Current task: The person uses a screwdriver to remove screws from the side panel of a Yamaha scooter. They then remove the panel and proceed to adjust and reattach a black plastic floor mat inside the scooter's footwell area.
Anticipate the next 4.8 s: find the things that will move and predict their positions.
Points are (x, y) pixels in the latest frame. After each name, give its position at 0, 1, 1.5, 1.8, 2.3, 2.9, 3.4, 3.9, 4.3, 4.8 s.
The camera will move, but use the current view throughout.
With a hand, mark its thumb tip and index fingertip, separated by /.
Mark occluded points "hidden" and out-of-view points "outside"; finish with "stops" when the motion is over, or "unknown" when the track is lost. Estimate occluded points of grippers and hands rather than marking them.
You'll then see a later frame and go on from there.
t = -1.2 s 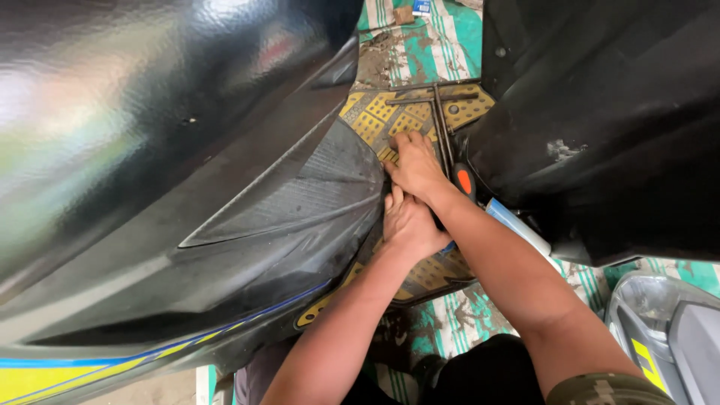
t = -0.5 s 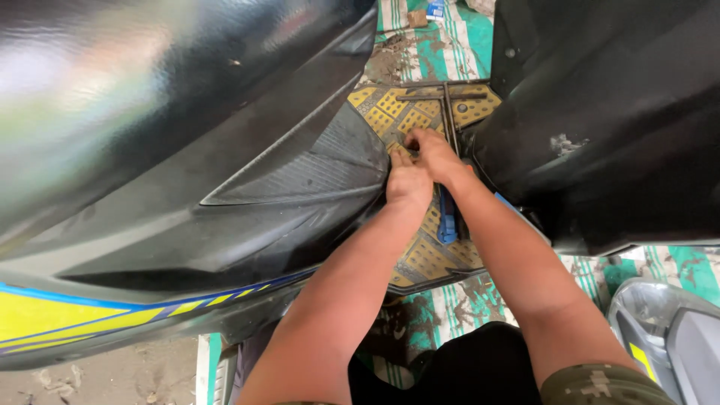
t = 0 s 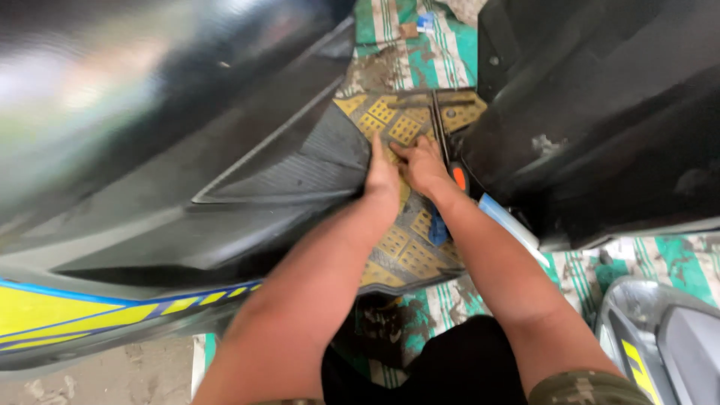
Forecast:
black plastic scooter body panel: (259, 174) (259, 174) (254, 167) (230, 208) (174, 253) (205, 243) (227, 249) (205, 229) (193, 226) (242, 222)
left hand: (401, 180)/(398, 167) (388, 152)/(382, 148) (403, 158)/(391, 149) (444, 269)/(421, 222) (274, 297)/(263, 306) (320, 283)/(324, 289) (325, 272)/(319, 260) (310, 278)/(306, 270) (315, 290)/(309, 285) (337, 272)/(336, 263)
right hand: (396, 164)/(391, 145) (381, 219)/(394, 187) (384, 216)/(398, 187) (408, 187)/(383, 144) (365, 131)/(364, 137) (368, 140)/(378, 145) (377, 151)/(384, 156) (400, 155)/(389, 158) (408, 143)/(409, 141) (425, 150)/(405, 138)

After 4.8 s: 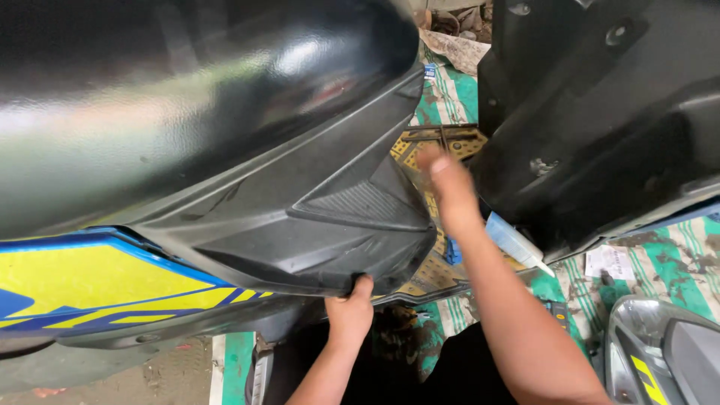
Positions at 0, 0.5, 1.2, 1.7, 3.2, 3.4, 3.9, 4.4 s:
black plastic scooter body panel: (313, 208) (306, 210) (301, 211) (298, 210) (287, 221) (293, 218) (305, 235) (333, 269)
left hand: (364, 274)/(362, 267) (357, 276)/(356, 267) (354, 275)/(349, 266) (347, 277)/(341, 269) (340, 292)/(331, 286) (345, 293)/(336, 287) (347, 310)/(331, 296) (367, 343)/(334, 315)
right hand: (441, 162)/(423, 157) (405, 182)/(401, 187) (404, 172)/(395, 179) (409, 174)/(400, 187) (428, 188)/(418, 204) (410, 187)/(400, 189) (433, 205)/(437, 207) (531, 210)/(519, 163)

